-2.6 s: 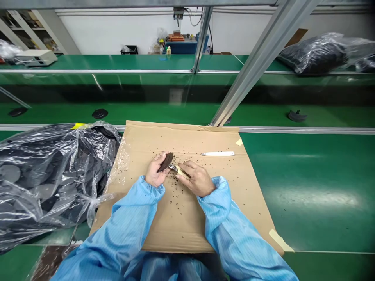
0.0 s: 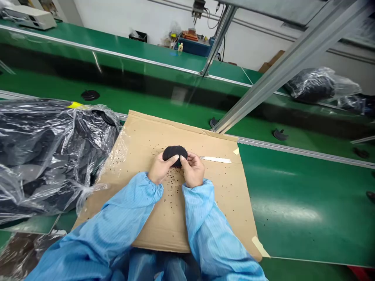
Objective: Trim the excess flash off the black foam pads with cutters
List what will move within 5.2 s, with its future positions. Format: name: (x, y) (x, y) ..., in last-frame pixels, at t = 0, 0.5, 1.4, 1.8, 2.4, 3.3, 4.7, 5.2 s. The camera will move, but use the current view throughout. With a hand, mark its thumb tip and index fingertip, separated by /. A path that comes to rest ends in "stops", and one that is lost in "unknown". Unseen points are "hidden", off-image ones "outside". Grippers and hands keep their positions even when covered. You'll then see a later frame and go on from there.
black curved pad piece: (171, 154) (173, 161) (170, 156) (174, 157) (175, 157) (147, 112) stops
black oval foam pad: (178, 155) (180, 164) (177, 159) hidden hidden hidden hidden hidden
left hand: (179, 156)/(177, 149) (182, 163)/(181, 156) (177, 156)/(176, 150) (175, 153)/(177, 155) (177, 155)/(177, 152) (172, 150)/(170, 148) unknown
right hand: (181, 156)/(184, 153) (182, 161)/(190, 175) (181, 162)/(180, 160) (179, 163)/(175, 156) (182, 161)/(177, 157) (172, 114)/(176, 102) (108, 173)/(105, 175) (91, 165)/(88, 165)

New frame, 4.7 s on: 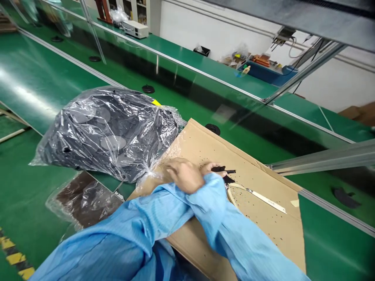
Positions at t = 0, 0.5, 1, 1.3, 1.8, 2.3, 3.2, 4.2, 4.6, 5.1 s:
black curved pad piece: hidden hidden (219, 172) (223, 174) (227, 176) (228, 174) (228, 178) (230, 188) (230, 186) (234, 185)
black oval foam pad: hidden hidden (239, 177) (257, 189) (245, 187) (246, 190) (239, 184) (234, 192) (234, 190) hidden
right hand: (169, 168)/(164, 168) (155, 154)/(151, 153) (237, 181)/(253, 177) (253, 192)/(254, 189) (244, 189)/(256, 184) (252, 192)/(257, 192) (245, 187)/(244, 188) (236, 193)/(236, 208) (236, 192)/(229, 198) (239, 193)/(236, 184)

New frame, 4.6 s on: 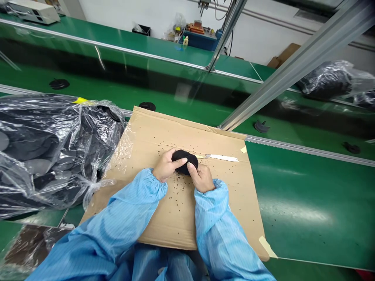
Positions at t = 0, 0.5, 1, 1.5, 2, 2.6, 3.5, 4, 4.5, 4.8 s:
cream-handled cutters: (200, 156) (200, 156) hidden hidden hidden (188, 162) (190, 160) (189, 160) (195, 159) (193, 159)
black curved pad piece: (182, 161) (185, 158) (181, 156) (186, 164) (186, 165) (173, 148) (173, 149) (174, 149) (175, 147) (171, 152)
left hand: (186, 159)/(183, 153) (187, 154)/(187, 150) (187, 159)/(182, 152) (184, 165)/(186, 167) (186, 168)/(187, 168) (173, 144)/(171, 142) (173, 146)/(170, 146) (174, 147)/(170, 147) (176, 149)/(172, 140) (170, 144)/(171, 141)
right hand: (188, 164)/(187, 171) (190, 164)/(187, 156) (196, 159)/(190, 155) (195, 161)/(188, 157) (195, 160)/(189, 157) (184, 164)/(192, 154) (184, 163)/(190, 152) (185, 162)/(189, 152) (190, 160)/(193, 152) (188, 161)/(191, 153)

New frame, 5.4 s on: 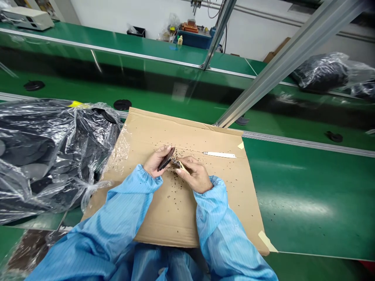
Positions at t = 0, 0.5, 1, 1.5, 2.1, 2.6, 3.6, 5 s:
cream-handled cutters: (182, 166) (182, 168) (184, 167) (186, 163) (187, 158) (187, 158) (187, 158) hidden
black curved pad piece: (166, 158) (167, 162) (167, 160) (178, 150) (183, 134) (150, 96) stops
left hand: (173, 146)/(173, 148) (176, 149)/(175, 151) (175, 148)/(174, 150) (179, 154)/(178, 144) (171, 144)/(170, 141) (171, 144)/(171, 142) (174, 144)/(175, 143) (178, 153)/(177, 149)
right hand: (177, 170)/(175, 159) (179, 174)/(176, 162) (180, 169)/(179, 160) (190, 158)/(193, 149) (188, 126)/(190, 127) (202, 122)/(201, 117) unknown

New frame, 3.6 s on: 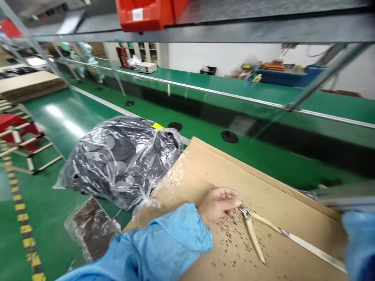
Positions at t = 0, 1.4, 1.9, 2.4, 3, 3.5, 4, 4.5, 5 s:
cream-handled cutters: (252, 225) hidden hidden (280, 230) (256, 227) (256, 227) (262, 230) (250, 231) (244, 230)
black curved pad piece: hidden hidden hidden (228, 194) (231, 200) (232, 200) (231, 200) (230, 203) (232, 210)
left hand: (242, 202)/(238, 197) (243, 216)/(246, 211) unknown

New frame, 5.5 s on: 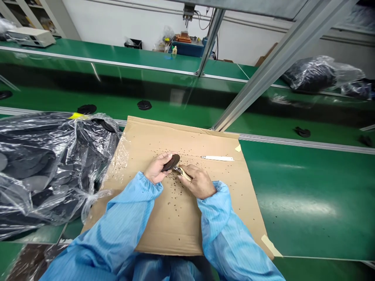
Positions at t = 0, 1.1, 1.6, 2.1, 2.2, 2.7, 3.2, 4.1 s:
black curved pad piece: (171, 162) hidden hidden (168, 149) (169, 150) (172, 153) (173, 158) (174, 162)
black oval foam pad: hidden hidden hidden (178, 155) (190, 159) (189, 160) (181, 160) (181, 164)
right hand: (179, 175)/(176, 167) (118, 177)/(112, 181) (95, 164)/(90, 163) (171, 156)/(180, 153) (185, 158)/(192, 155) (190, 160)/(193, 156) (184, 161)/(188, 160) (182, 166)/(181, 170)

